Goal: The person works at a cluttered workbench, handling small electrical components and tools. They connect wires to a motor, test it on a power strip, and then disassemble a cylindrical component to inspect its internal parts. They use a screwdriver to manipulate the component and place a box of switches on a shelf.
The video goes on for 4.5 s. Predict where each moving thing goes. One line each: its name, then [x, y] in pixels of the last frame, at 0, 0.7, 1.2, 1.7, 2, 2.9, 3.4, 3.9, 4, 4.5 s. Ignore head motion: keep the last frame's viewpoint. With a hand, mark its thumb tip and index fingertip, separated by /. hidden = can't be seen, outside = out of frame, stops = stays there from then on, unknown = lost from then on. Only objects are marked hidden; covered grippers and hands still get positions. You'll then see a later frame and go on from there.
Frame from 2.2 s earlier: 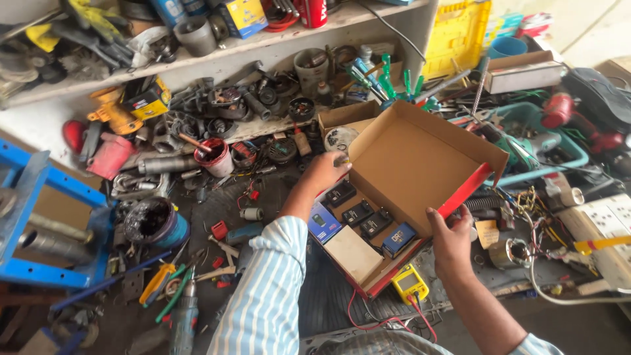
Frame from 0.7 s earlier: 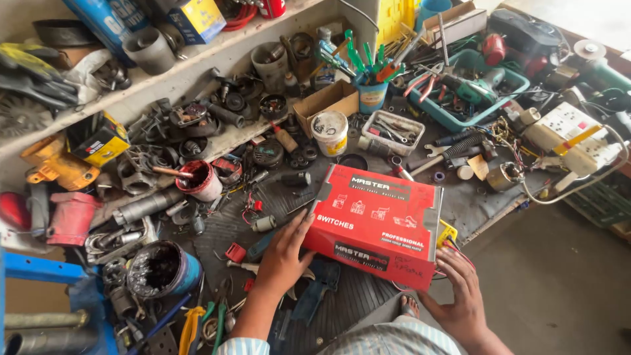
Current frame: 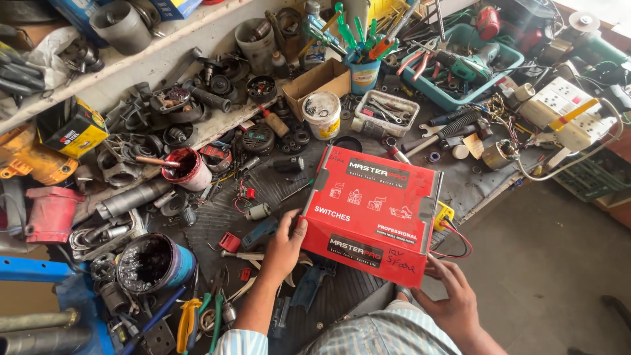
red cardboard switches box: [372, 213] [369, 212] [371, 209] [371, 208] [372, 206] [375, 198] [588, 206] outside outside outside
left hand: [304, 221]/[301, 212] [300, 226]/[304, 234] [302, 219]/[300, 209] [308, 225]/[294, 202] [321, 236]/[307, 189] [331, 238]/[322, 192] [494, 243]/[473, 184] outside outside outside
right hand: [413, 286]/[428, 252] [420, 281]/[430, 247] [416, 279]/[428, 253] [423, 277]/[435, 254] [413, 273]/[433, 222] [425, 266]/[437, 211] outside outside outside outside

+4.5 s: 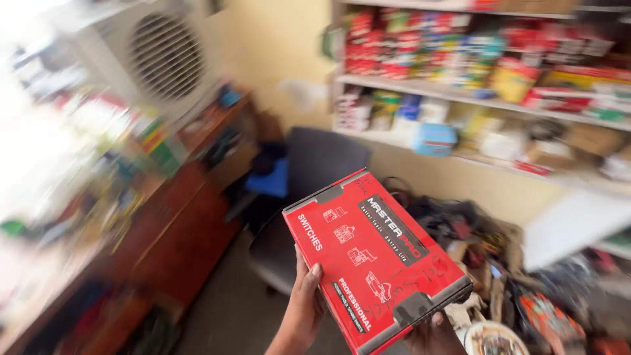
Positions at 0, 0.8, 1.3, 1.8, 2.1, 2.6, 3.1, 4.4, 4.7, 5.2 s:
red cardboard switches box: [373, 260] [628, 0] outside outside hidden hidden hidden hidden hidden hidden
left hand: [320, 266]/[308, 235] [543, 44]/outside outside outside [529, 126]/[551, 124] outside outside unknown
right hand: [434, 310]/[425, 302] [619, 0]/outside outside outside [521, 107]/[558, 86] outside outside outside outside unknown

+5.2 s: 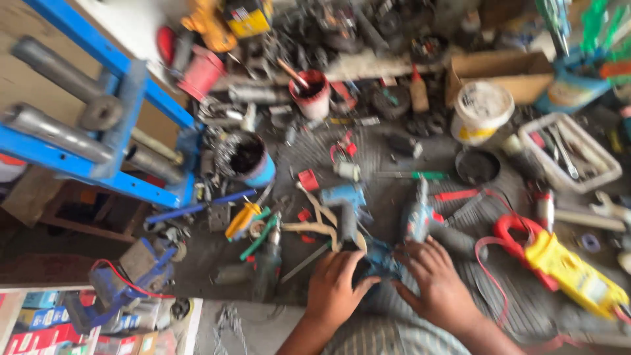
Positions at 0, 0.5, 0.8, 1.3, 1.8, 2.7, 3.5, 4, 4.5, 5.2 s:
small motor with wired red trigger switch: [347, 171] [347, 171] [347, 171] [350, 167] [246, 178] [393, 278] [380, 247] [378, 246] [366, 241] [374, 248]
open blue drill housing half: [381, 263] [366, 256] stops
left hand: [374, 281]/[361, 249] [326, 280]/[318, 253] [305, 237]/[298, 212] [340, 173]/[343, 156] [257, 191]/[251, 170] [346, 244]/[353, 242] [348, 250]/[340, 236] [366, 281]/[343, 235] [357, 268]/[333, 239] [356, 259]/[348, 249]
right hand: [397, 285]/[396, 255] [363, 205]/[352, 186] [358, 214]/[337, 177] [378, 231]/[377, 199] [409, 233]/[403, 218] [399, 292]/[391, 265] [382, 255]/[380, 235] [380, 256]/[382, 232] [370, 251]/[370, 229] [376, 259]/[377, 238]

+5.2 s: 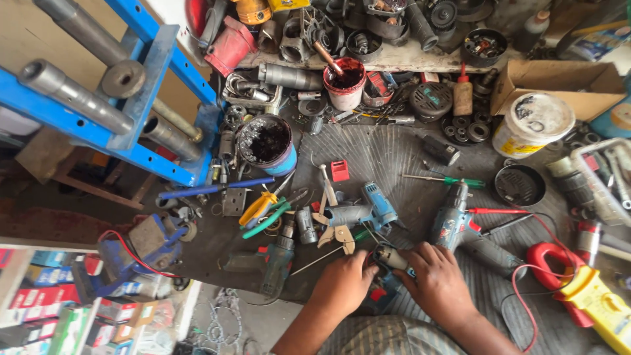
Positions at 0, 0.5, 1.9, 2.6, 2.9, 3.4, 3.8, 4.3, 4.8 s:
small motor with wired red trigger switch: [392, 258] [397, 262] [385, 266] [380, 264] [387, 265] [396, 263] [400, 264] [402, 265] [406, 268]
cylindrical drill gearbox with chuck: [570, 184] [570, 184] [570, 184] [570, 184] [570, 184] [570, 184] [565, 180] [564, 221] [443, 299]
open blue drill housing half: [387, 284] [394, 278] stops
left hand: [374, 269]/[365, 257] [380, 262]/[380, 250] [374, 271]/[386, 250] [373, 272]/[385, 251] [374, 271]/[386, 250] [383, 269]/[395, 251] [386, 269]/[397, 250] [400, 281]/[403, 253] [400, 281]/[403, 259]
right hand: [397, 274]/[401, 252] [407, 284]/[414, 247] [407, 289]/[417, 257] [399, 287]/[408, 265] [411, 282]/[425, 264] [553, 168]/[590, 144] [555, 194]/[572, 159] [549, 238]/[567, 210] [440, 324]/[437, 286]

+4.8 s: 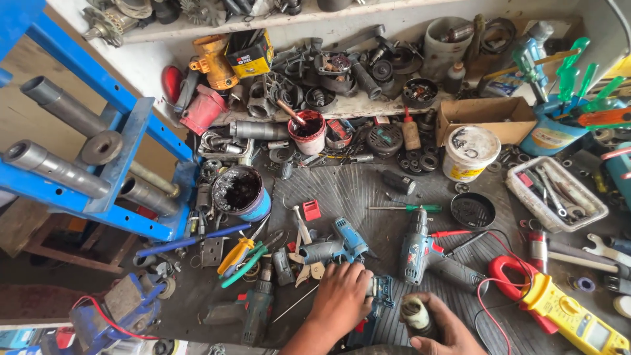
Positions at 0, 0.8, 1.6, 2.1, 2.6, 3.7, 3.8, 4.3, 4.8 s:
cylindrical drill gearbox with chuck: [416, 316] [425, 348] [425, 351] [418, 329] [412, 334] [426, 347] [425, 343] [437, 351] [432, 339]
left hand: [369, 301]/[369, 278] outside/[413, 347] outside/[411, 353] [402, 321]/[412, 314] [395, 321]/[403, 317] [381, 324]/[380, 308] [381, 323]/[381, 309] [384, 315]/[385, 302] [387, 317]/[394, 307]
right hand: [413, 339]/[407, 303] outside/[408, 334] outside/[405, 340] [412, 333]/[415, 328] [409, 335]/[408, 330] outside/[411, 336] outside/[410, 331] outside/[421, 338] outside/[420, 327]

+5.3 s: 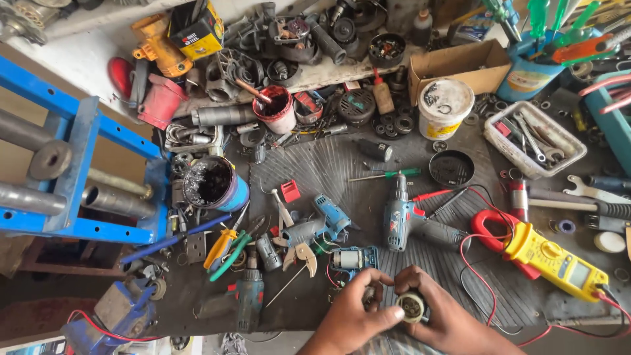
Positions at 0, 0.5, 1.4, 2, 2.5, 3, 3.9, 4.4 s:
cylindrical drill gearbox with chuck: [411, 307] [405, 309] [404, 305] [400, 310] [401, 309] [415, 305] [424, 321] outside
left hand: [398, 317]/[390, 290] [400, 314]/[387, 292] [401, 304]/[391, 289] [394, 307]/[393, 293] [395, 308]/[394, 292] [398, 299]/[394, 290] [357, 302]/[368, 281] [355, 202]/[357, 201]
right hand: [405, 327]/[402, 296] [398, 329]/[398, 300] [399, 325]/[395, 295] [391, 330]/[392, 301] [393, 329]/[395, 301] [400, 321]/[402, 292] [401, 334]/[412, 306] outside

